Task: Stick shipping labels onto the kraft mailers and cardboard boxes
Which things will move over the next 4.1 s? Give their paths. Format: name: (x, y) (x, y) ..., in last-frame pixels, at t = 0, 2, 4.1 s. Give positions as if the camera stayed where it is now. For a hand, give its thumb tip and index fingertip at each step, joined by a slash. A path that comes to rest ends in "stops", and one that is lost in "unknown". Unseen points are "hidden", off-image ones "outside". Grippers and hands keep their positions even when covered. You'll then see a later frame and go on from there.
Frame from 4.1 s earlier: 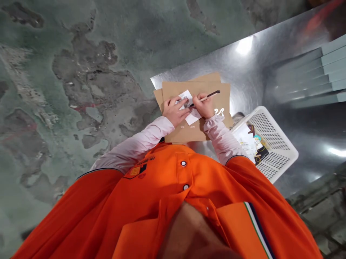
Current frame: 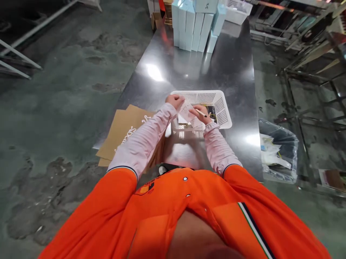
white plastic basket: (202, 109) (196, 116) (198, 101)
left hand: (183, 100)/(182, 101) (174, 125)/(174, 117) (113, 190)/(116, 190)
right hand: (189, 110)/(191, 113) (202, 111)/(200, 116) (180, 118)/(182, 115)

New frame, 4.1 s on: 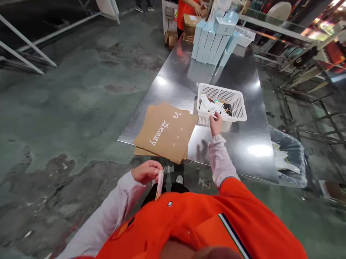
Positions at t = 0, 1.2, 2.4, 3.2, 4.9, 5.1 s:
strip of shipping labels: (159, 184) (157, 161) hidden (152, 145) (141, 137) (148, 133)
kraft mailer with white logo: (167, 132) (167, 132) (205, 127) (216, 149) stops
white shipping label: hidden (170, 138) (206, 142) (216, 156) stops
left hand: (161, 172)/(159, 173) (151, 160)/(149, 161) unknown
right hand: (209, 115)/(210, 114) (175, 130)/(179, 129) (219, 151)/(223, 146) (161, 158)/(159, 153) (156, 161)/(155, 153) (176, 144)/(188, 143)

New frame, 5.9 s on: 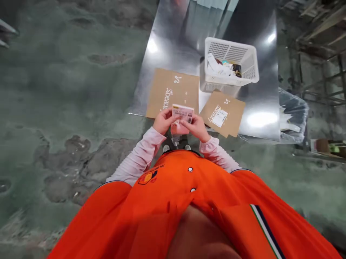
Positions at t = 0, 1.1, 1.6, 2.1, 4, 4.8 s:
strip of shipping labels: (181, 120) (145, 118) (156, 100) (185, 107) (159, 103) (180, 128)
kraft mailer with white logo: (174, 94) (174, 94) (177, 97) (224, 113) (223, 113) hidden
kraft mailer with white logo: hidden hidden hidden (176, 96) (181, 92) (226, 114)
white shipping label: (183, 113) (175, 103) (174, 105) (220, 119) (219, 119) hidden
white shipping label: hidden hidden hidden hidden (180, 103) (222, 120)
left hand: (183, 118)/(180, 115) (152, 125)/(152, 128) (158, 91)/(157, 95) (187, 116)/(183, 110) (163, 95)/(162, 96) (181, 121)/(177, 122)
right hand: (180, 118)/(180, 116) (166, 124)/(162, 114) (187, 111)/(194, 108) (216, 118)/(222, 113) (194, 112)/(201, 109) (177, 124)/(178, 119)

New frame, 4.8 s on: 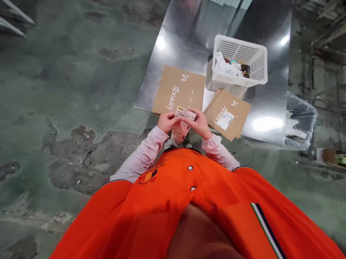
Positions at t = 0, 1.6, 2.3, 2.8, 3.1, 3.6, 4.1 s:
strip of shipping labels: (182, 124) (167, 95) (182, 125) (175, 120) (169, 116) (162, 110) (180, 92)
kraft mailer with white logo: (181, 91) hidden (228, 113) (228, 113) (228, 113) (228, 113) hidden
flattened cardboard box: hidden hidden (180, 93) (180, 93) (180, 93) (182, 95) (227, 103)
white shipping label: (186, 115) hidden (224, 119) (224, 119) (224, 119) (224, 119) hidden
white shipping label: hidden hidden (185, 119) (177, 110) (179, 103) (178, 102) (224, 111)
left hand: (184, 117)/(180, 118) (164, 82)/(169, 90) (185, 117)/(182, 116) (180, 122)/(177, 118) unknown

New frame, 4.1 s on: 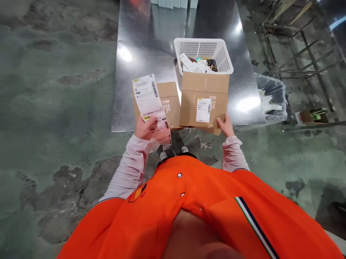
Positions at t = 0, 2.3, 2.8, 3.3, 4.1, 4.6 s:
strip of shipping labels: (151, 108) (151, 111) (180, 126) (167, 136) (140, 141) (134, 113)
flattened cardboard box: (204, 101) (218, 107) hidden hidden hidden hidden
flattened cardboard box: (165, 103) (172, 93) (213, 108) stops
white shipping label: (203, 110) (221, 112) hidden hidden hidden hidden
white shipping label: hidden (174, 108) (211, 114) stops
white shipping label: hidden hidden hidden (164, 129) (158, 114) (155, 109)
left hand: (160, 115)/(156, 111) (150, 102)/(151, 105) (181, 133)/(176, 126) (169, 131)/(164, 134) (140, 134)/(140, 138) (135, 103)/(135, 105)
right hand: (214, 115)/(220, 110) (195, 110)/(199, 102) (179, 127)/(174, 122) (161, 122)/(162, 122) (166, 124)/(166, 116) (171, 111)/(179, 106)

